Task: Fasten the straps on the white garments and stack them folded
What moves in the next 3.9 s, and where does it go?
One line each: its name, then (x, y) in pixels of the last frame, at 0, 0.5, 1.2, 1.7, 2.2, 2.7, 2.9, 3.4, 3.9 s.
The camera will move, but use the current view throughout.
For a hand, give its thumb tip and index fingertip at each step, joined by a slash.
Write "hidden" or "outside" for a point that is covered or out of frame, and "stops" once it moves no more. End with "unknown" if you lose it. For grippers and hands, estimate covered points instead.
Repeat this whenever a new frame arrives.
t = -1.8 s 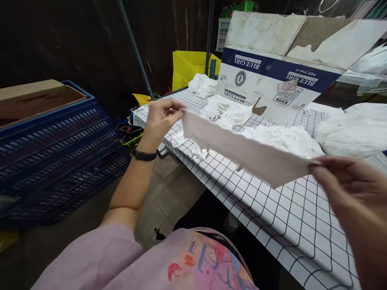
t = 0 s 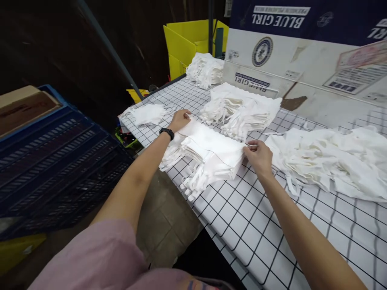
white camisole top with straps: (210, 145) (208, 147) (218, 159) stops
white camisole top with straps: hidden hidden hidden hidden (315, 161) (307, 171) (324, 168) outside hidden
left hand: (190, 120)/(192, 116) (191, 131)/(191, 128) (199, 149)/(201, 141) (205, 148)/(207, 141) (307, 179)/(316, 176) (321, 173)/(320, 174) (379, 146)/(368, 146) unknown
right hand: (246, 148)/(248, 145) (232, 161)/(228, 154) (227, 171)/(224, 159) (278, 170)/(273, 157) (333, 181)/(319, 180) (316, 177)/(313, 173) (358, 172)/(344, 173) outside unknown

